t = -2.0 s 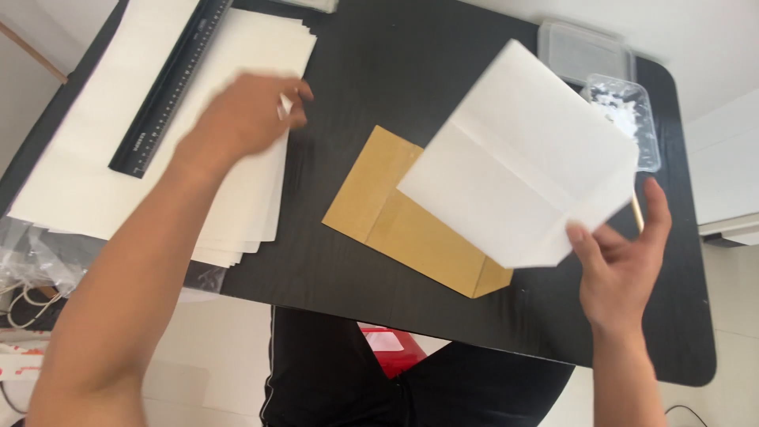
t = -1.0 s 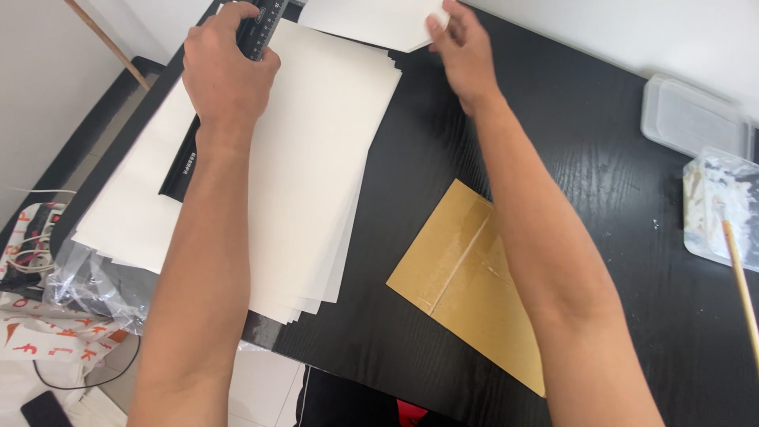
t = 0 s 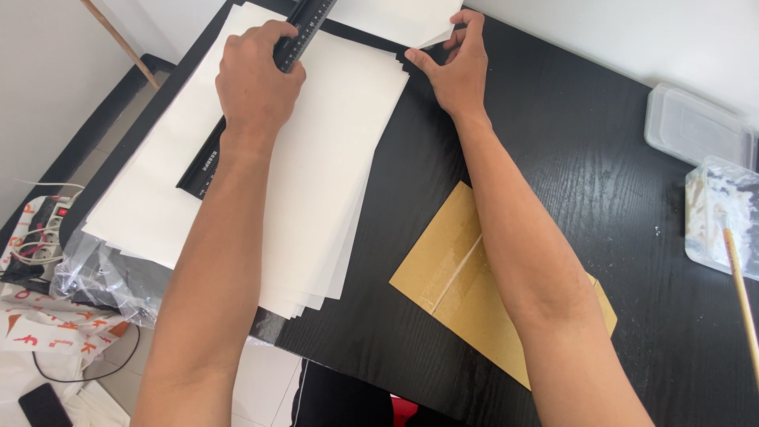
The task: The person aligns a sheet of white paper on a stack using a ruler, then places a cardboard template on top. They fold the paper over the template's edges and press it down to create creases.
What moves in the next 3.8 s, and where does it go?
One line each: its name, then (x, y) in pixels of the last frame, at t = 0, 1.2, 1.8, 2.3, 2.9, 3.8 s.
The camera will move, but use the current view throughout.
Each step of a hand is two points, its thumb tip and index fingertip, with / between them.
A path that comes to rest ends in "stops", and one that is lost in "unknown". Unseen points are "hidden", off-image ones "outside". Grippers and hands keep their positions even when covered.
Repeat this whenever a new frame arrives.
folded white paper envelope: (397, 18) (412, 52) stops
black ruler: (282, 53) (304, 40) (289, 70) (286, 66) (290, 54) (273, 80)
white paper sheet: (302, 178) (302, 178) (279, 189) (277, 189) (293, 195) (378, 240)
left hand: (287, 67)/(292, 33) (286, 40)/(279, 10) (242, 138)/(226, 106) (227, 122)/(224, 109) (213, 119)/(212, 105) (296, 188)/(306, 165)
right hand: (408, 51)/(451, 23) (422, 84)/(457, 37) (319, 328)/(297, 278) (319, 297)/(307, 283) (341, 324)/(325, 309) (450, 363)/(468, 358)

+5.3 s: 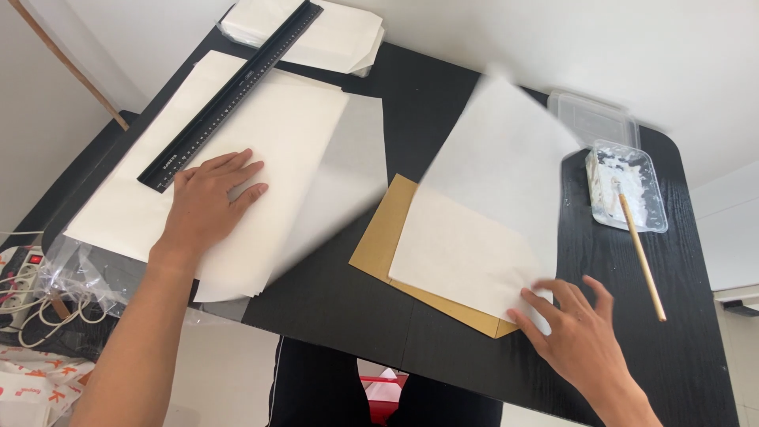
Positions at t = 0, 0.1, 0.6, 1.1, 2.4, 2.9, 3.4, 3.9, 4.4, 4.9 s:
brown cardboard template: (382, 243) (382, 243) (382, 243) (382, 243) (382, 243) (382, 243) (382, 243) (382, 243) (382, 243) (517, 327)
black ruler: (232, 95) (232, 95) (232, 95) (232, 95) (232, 95) (232, 95) (214, 113) (212, 106) (221, 116) (235, 130)
white paper sheet: (486, 208) (493, 214) (472, 197) (473, 184) (396, 219) (396, 219) (396, 219) (396, 219) (396, 219) (446, 236)
white paper sheet: (302, 178) (243, 155) (261, 174) (254, 178) (281, 178) (303, 178) (276, 183) (251, 183) (237, 176) (237, 176)
left hand: (260, 187)/(263, 169) (260, 187)/(263, 168) (235, 196)/(236, 178) (234, 220)/(235, 207) (222, 228)/(269, 187) (288, 228)/(299, 206) (186, 167)/(174, 149) (192, 159)/(164, 148) (200, 174)/(188, 165) (416, 265)/(423, 236)
right hand: (514, 318)/(524, 298) (507, 314)/(514, 300) (485, 320)/(470, 252) (462, 260)/(480, 192) (345, 184)/(304, 155) (379, 178)/(312, 175) (363, 193)/(326, 194) (304, 196)/(265, 187) (328, 223)/(300, 184) (491, 288)/(515, 236)

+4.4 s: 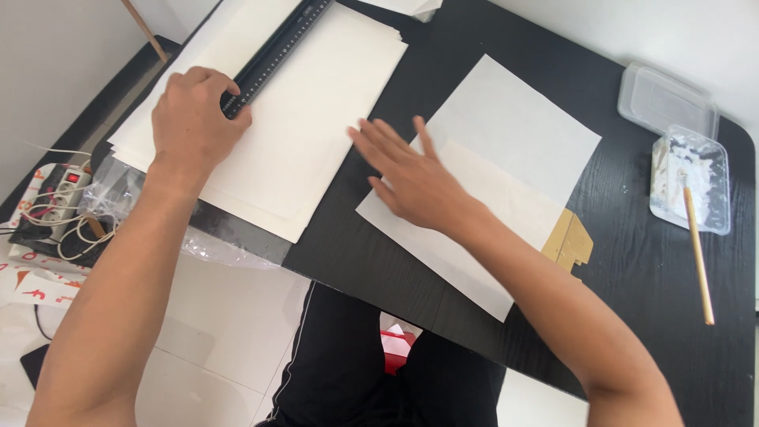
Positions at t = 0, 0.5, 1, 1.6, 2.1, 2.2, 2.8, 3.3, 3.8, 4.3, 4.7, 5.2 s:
brown cardboard template: (567, 243) (556, 308) (574, 325) (663, 270) (512, 188) (509, 187) (506, 185) (504, 184) (504, 183) (504, 183) (504, 188) (497, 196)
black ruler: (282, 45) (293, 34) stops
white paper sheet: (486, 184) (514, 202) (488, 176) (498, 206) (444, 240) (425, 236) stops
left hand: (246, 109)/(234, 98) (460, 232)/(470, 204) (461, 214)/(448, 178) (458, 215)/(467, 200) (454, 186)/(446, 186) (453, 184)/(445, 181) (456, 185)/(456, 166) (457, 185)/(458, 165) (458, 185)/(458, 164) (462, 191)/(460, 164) (466, 193)/(457, 167) (473, 197)/(451, 167)
right hand: (374, 177)/(352, 131) (531, 265)/(566, 217) (598, 369)/(647, 300) outside (561, 173)/(558, 179) (554, 178)/(553, 179) (552, 184)/(553, 176) (553, 183)/(557, 168) (553, 184)/(553, 172) (548, 185)/(556, 164) (542, 188)/(551, 170) (541, 205)/(547, 181)

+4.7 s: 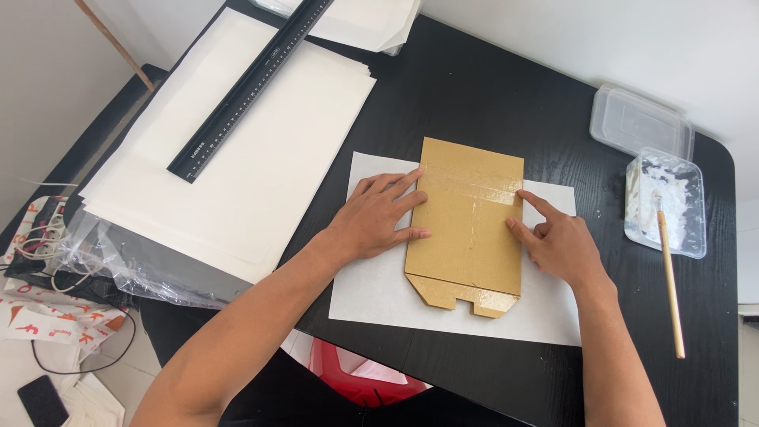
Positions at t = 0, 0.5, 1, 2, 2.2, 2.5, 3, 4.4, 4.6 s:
left hand: (432, 230)/(426, 200) (439, 234)/(420, 201) (400, 208)/(415, 189) (406, 206)/(418, 181) (408, 205)/(412, 181) (410, 205)/(412, 182) (411, 205)/(414, 183) (412, 206)/(414, 188) (437, 266)/(440, 241)
right hand: (512, 219)/(521, 198) (510, 237)/(517, 210) (521, 240)/(523, 231) (528, 227)/(522, 216) (528, 227)/(522, 218) (528, 228)/(523, 219) (531, 224)/(524, 218) (543, 225)/(532, 222) (544, 224)/(534, 223)

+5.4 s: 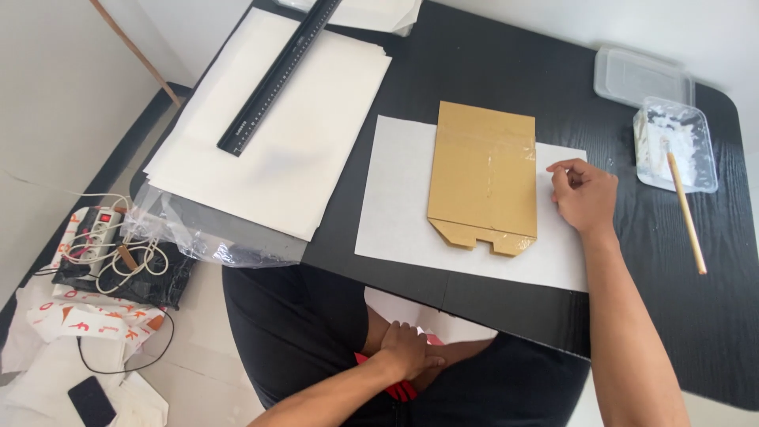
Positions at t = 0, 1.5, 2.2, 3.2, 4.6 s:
left hand: (442, 361)/(420, 349) (436, 372)/(415, 357) (465, 176)/(462, 173) (429, 159)/(431, 141) (435, 172)/(435, 158)
right hand: (564, 174)/(549, 178) (553, 177)/(552, 187) (551, 176)/(543, 182) (544, 180)/(543, 177) (544, 185)/(542, 177)

